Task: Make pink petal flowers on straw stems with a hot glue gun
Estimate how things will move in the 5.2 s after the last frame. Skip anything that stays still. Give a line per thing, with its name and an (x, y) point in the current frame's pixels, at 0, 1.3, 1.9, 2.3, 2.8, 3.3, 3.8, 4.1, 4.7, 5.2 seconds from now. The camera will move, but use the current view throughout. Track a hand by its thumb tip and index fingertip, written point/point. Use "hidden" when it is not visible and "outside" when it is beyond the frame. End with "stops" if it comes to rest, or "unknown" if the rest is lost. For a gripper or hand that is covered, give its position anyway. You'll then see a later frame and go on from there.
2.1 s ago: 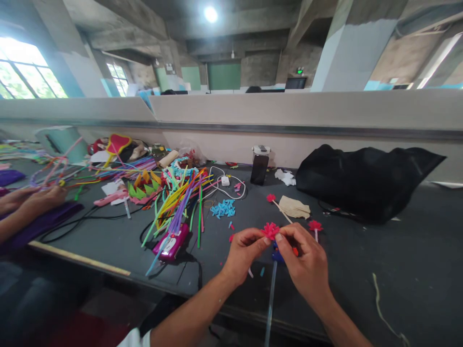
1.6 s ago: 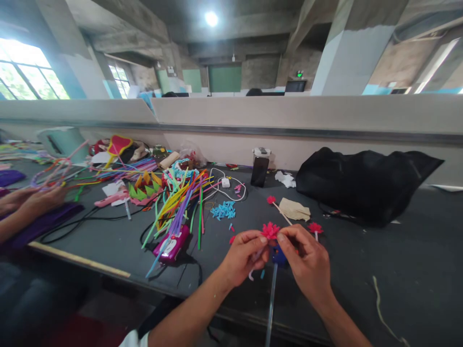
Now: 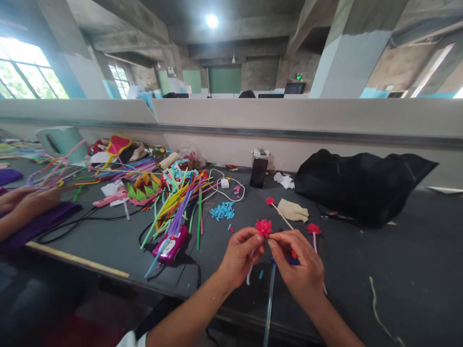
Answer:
pink petal flower on a pale stem: (263, 229) (268, 235) (265, 234) (266, 234) stops
left hand: (264, 236)/(262, 240) (268, 242)/(267, 247) (265, 240)/(265, 245) (266, 242)/(265, 246) (265, 241)/(266, 245) (266, 243)/(267, 247) (267, 244)/(267, 245) (265, 240)/(266, 243) (268, 245)/(268, 244) (264, 240)/(264, 248)

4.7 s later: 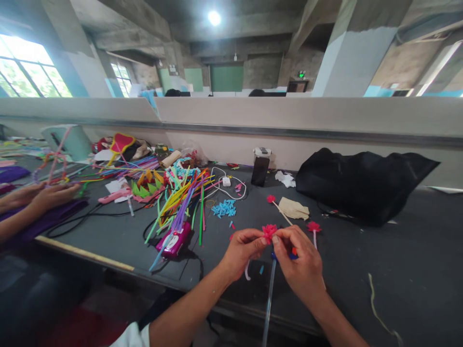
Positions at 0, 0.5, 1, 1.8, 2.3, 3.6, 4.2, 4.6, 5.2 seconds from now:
left hand: (268, 241)/(269, 240) (265, 235)/(265, 243) (266, 234)/(265, 240) (265, 238)/(266, 243) (265, 235)/(265, 241) (261, 231)/(259, 240) (268, 238)/(268, 242) (268, 237)/(267, 241) (268, 237)/(267, 237)
right hand: (276, 238)/(275, 243) (277, 238)/(275, 242) (274, 239)/(271, 237) (278, 239)/(275, 245) (277, 240)/(275, 237) (272, 241)/(268, 235) (274, 239)/(273, 241) (275, 238)/(272, 239) (273, 240)/(269, 235)

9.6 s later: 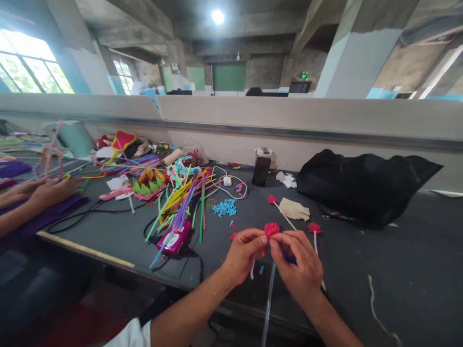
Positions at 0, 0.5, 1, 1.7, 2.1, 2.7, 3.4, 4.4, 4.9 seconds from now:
pink petal flower on a pale stem: (271, 230) (272, 232) (268, 230) (271, 232) (270, 234) (269, 235) (274, 242) (273, 238) (267, 230)
right hand: (274, 241)/(272, 240) (277, 242)/(274, 244) (276, 242)/(276, 239) (276, 240)/(274, 243) (287, 238)/(283, 236) (285, 236)/(279, 233) (284, 239)/(280, 239) (285, 237)/(279, 237) (281, 236)/(278, 229)

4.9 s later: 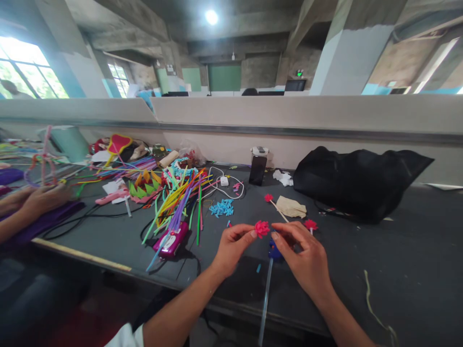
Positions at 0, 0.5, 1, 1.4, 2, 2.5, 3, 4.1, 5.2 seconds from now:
pink petal flower on a pale stem: (261, 229) (262, 230) (262, 230) (266, 235) (266, 234) (263, 225) (267, 224) (262, 208) (249, 197)
left hand: (259, 233)/(261, 232) (258, 234)/(258, 239) (259, 235)/(259, 239) (262, 239)/(265, 238) (263, 237)/(266, 238) (261, 230)/(267, 237) (266, 230)/(272, 237) (263, 211)/(265, 215) (251, 203)/(255, 205)
right hand: (275, 235)/(272, 228) (276, 236)/(272, 229) (276, 237)/(271, 231) (274, 237)/(271, 231) (275, 236)/(270, 231) (282, 234)/(279, 226) (284, 233)/(281, 227) (238, 275)/(233, 274) unknown

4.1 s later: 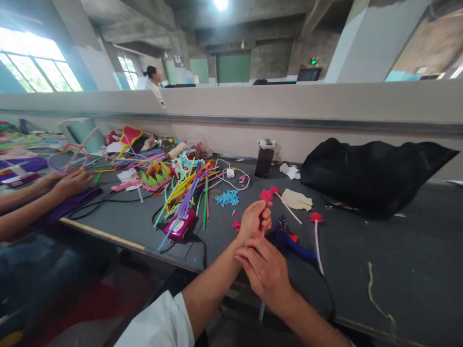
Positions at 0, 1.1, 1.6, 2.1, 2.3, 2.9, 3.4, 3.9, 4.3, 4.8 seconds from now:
pink petal flower on a pale stem: (265, 197) (253, 185) (261, 188) (268, 191) (273, 194) (272, 196) (272, 196) (273, 198) (274, 201) (280, 209)
left hand: (266, 200)/(269, 203) (255, 191)/(259, 193) (260, 193)/(266, 199) (267, 196)/(273, 202) (272, 199)/(278, 206) (273, 199)/(280, 208) (270, 200)/(282, 208) (271, 200)/(280, 210) (271, 201)/(280, 213) (279, 211)/(280, 224)

